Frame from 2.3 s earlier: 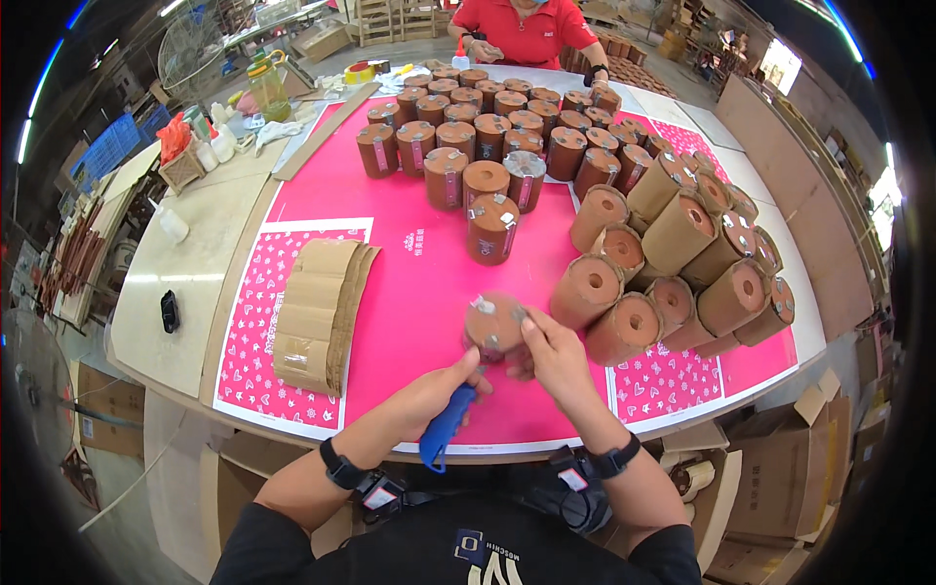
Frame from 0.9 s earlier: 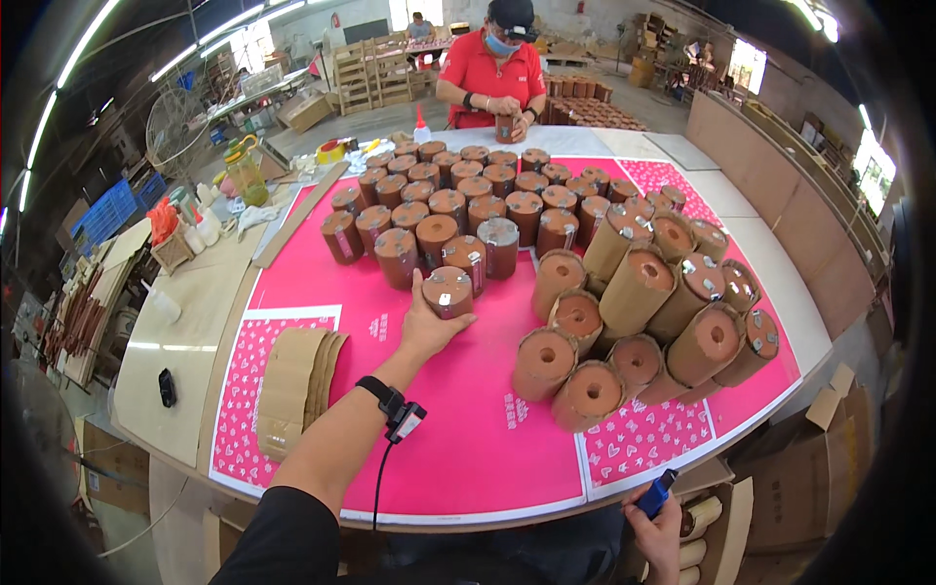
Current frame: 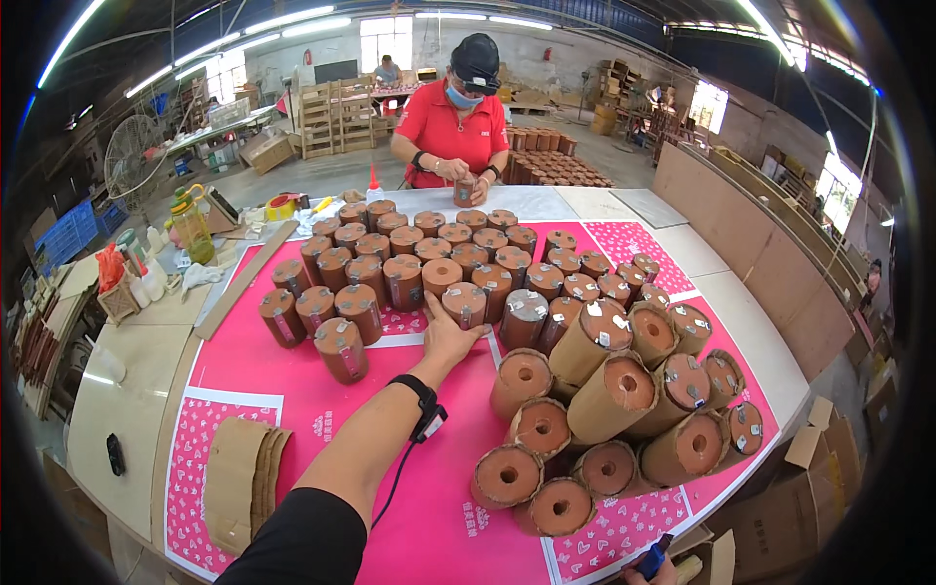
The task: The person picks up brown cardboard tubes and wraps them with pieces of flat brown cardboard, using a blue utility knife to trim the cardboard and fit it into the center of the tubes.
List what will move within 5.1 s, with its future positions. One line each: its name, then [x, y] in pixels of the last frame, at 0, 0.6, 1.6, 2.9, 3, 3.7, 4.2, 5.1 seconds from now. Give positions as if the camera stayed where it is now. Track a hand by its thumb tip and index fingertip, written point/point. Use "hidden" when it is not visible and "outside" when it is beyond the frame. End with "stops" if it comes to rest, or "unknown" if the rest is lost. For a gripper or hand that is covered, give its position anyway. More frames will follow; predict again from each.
blue utility knife: [654, 557] hidden [670, 573] outside outside [515, 566] [502, 580] [505, 572]
brown cylinder with taped top: [464, 307] [483, 252] stops
brown cylinder with taped top and label: [493, 290] [510, 245] [509, 237] hidden hidden hidden hidden hidden
brown cylinder with plain top: [440, 279] [456, 238] stops
brown cylinder with grey top: [522, 319] [522, 319] [512, 268] stops
brown cylinder with center hole: hidden hidden hidden [406, 584] outside outside stops
tan cardboard wrapper: hidden hidden hidden [407, 583] [411, 583] outside stops
left hand: [486, 330]/[421, 290] [503, 273]/[437, 249] [530, 293]/[480, 258] [408, 574]/[394, 550] [415, 573]/[391, 546] outside/[425, 554] [442, 583]/[421, 547] [448, 549]/[448, 542]
right hand: [628, 571]/[641, 551] [646, 584]/[660, 571] [647, 584]/[655, 574] outside outside [486, 582]/[492, 564] outside/[479, 581] outside/[518, 555]

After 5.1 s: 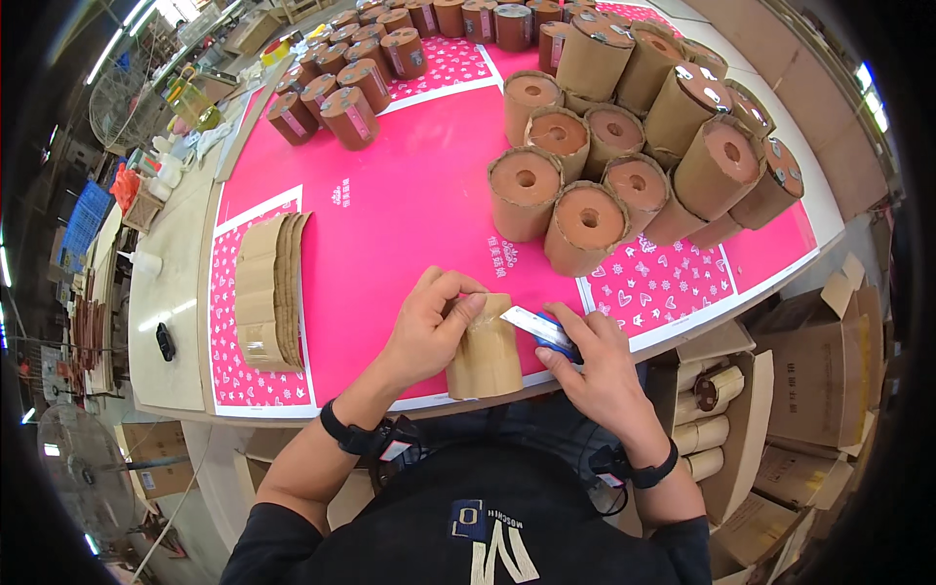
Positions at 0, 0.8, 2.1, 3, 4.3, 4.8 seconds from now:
blue utility knife: [543, 331] [535, 324] [553, 352] [585, 330] [581, 379] [589, 392]
brown cylinder with center hole: [483, 348] [485, 349] [537, 341] [520, 346] stops
tan cardboard wrapper: [483, 351] [484, 352] [454, 374] [262, 296] stops
left hand: [477, 300]/[478, 294] [484, 297]/[479, 301] [436, 381]/[444, 340] [367, 354]/[332, 289] [522, 401]/[490, 307] [526, 396]/[500, 309]
right hand: [546, 352]/[555, 308] [539, 337]/[547, 301] [532, 389]/[572, 310] [541, 372]/[559, 305] [583, 404]/[588, 364] [593, 414]/[592, 378]

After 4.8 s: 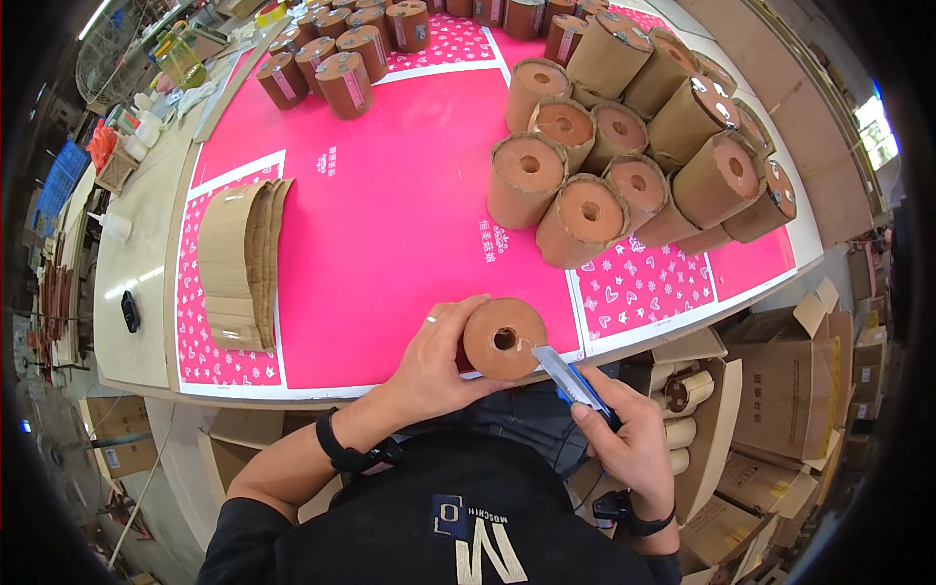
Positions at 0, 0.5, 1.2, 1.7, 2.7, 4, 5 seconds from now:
blue utility knife: [575, 386] [567, 387] [631, 359] [562, 379] [613, 292] [571, 374] [529, 398]
right hand: [579, 409]/[578, 372] [573, 410]/[572, 372] [636, 357]/[638, 327] [565, 403]/[569, 369] [576, 304]/[598, 295] [568, 391]/[580, 357] [536, 422]/[545, 384]

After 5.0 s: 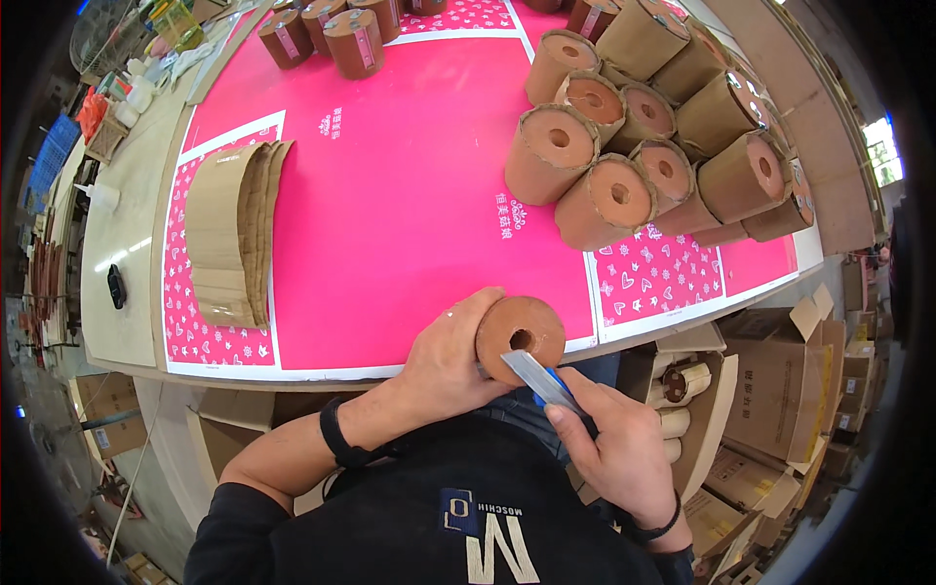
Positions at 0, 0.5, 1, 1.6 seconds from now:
blue utility knife: [544, 386] [571, 390] [596, 423] [585, 428]
right hand: [551, 412]/[561, 372] [576, 417]/[586, 378] [607, 460]/[598, 381] [601, 438]/[581, 408]

